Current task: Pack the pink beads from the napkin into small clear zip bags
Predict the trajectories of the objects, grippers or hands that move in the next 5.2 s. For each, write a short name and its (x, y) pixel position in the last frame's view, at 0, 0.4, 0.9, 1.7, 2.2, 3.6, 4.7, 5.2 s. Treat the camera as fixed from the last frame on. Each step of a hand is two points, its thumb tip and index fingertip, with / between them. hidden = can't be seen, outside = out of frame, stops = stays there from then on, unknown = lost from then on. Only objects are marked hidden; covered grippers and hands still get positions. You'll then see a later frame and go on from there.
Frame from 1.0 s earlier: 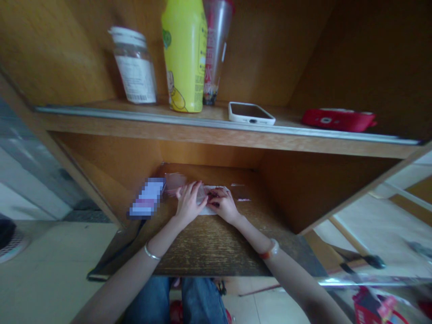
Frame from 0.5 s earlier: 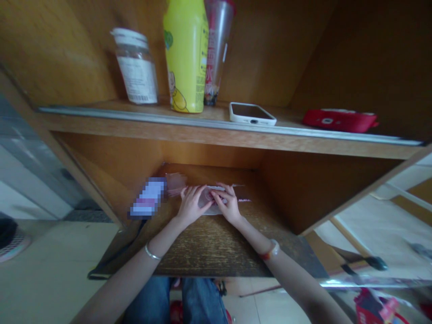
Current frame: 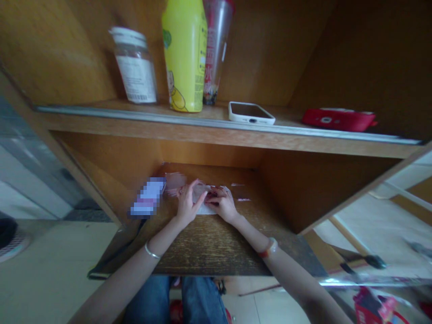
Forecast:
right hand: (207, 204)/(206, 202) (215, 191)/(214, 189) (216, 189)/(213, 184) (208, 179)/(207, 178) unknown

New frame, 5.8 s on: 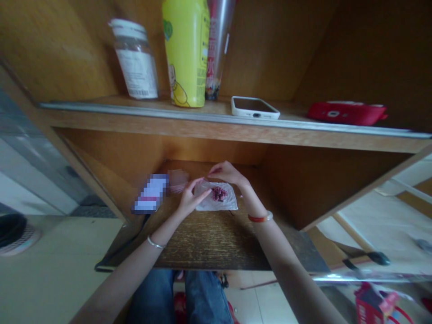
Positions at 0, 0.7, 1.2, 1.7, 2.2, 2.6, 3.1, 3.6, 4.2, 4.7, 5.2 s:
small clear zip bag: (202, 187) (203, 187) (201, 184) (203, 179) (203, 174) (207, 177) (207, 179) (206, 184) (203, 182) (200, 182) (199, 177)
left hand: (209, 190)/(205, 180) (209, 190)/(205, 179) (206, 187)/(199, 177) (201, 182)/(195, 178) (207, 188)/(205, 186) (208, 190)/(207, 189) (207, 188)/(206, 188) (205, 185)/(203, 188) (201, 183)/(198, 182) (197, 179)/(195, 180) (198, 180)/(197, 179)
right hand: (209, 178)/(209, 180) (209, 191)/(214, 189) (210, 190)/(205, 186) (212, 193)/(212, 193) (211, 187)/(207, 185) (216, 186)/(215, 182) (221, 176)/(217, 175) (215, 186)/(211, 185) (212, 182)/(204, 178) (209, 186)/(202, 181) (208, 183)/(202, 179)

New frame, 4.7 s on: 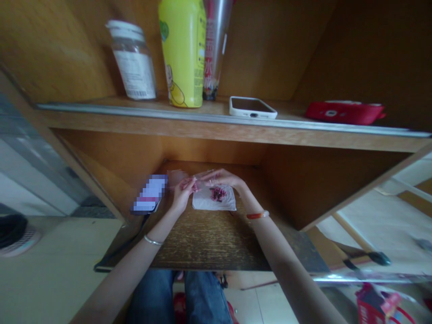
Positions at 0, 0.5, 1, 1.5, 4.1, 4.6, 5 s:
right hand: (208, 186)/(201, 181) (207, 183)/(201, 179) (201, 185)/(197, 183) (196, 183)/(193, 183) (212, 194)/(212, 195) (213, 193)/(211, 190) unknown

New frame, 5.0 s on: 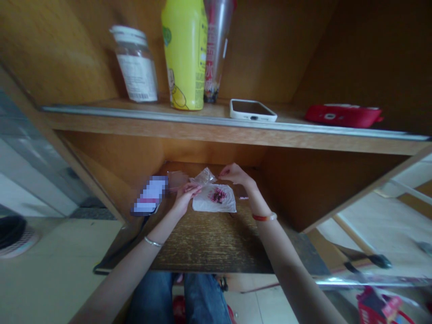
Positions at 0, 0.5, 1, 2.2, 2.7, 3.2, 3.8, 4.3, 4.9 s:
left hand: (201, 187)/(198, 186) (201, 187)/(199, 186) (204, 187)/(200, 182) (208, 191)/(202, 188) (195, 181)/(193, 179) (193, 180)/(192, 180) (194, 181)/(192, 180) (194, 180)/(194, 181) (196, 182)/(195, 182)

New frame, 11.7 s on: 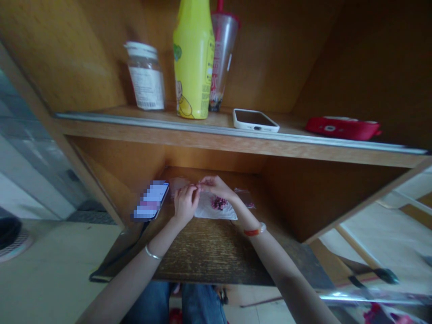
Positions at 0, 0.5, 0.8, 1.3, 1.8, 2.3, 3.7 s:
right hand: (199, 187)/(199, 187) (199, 186)/(198, 190) (201, 189)/(201, 190) (205, 194)/(203, 194) (202, 190)/(201, 196) (204, 189)/(207, 190) (208, 190)/(202, 191)

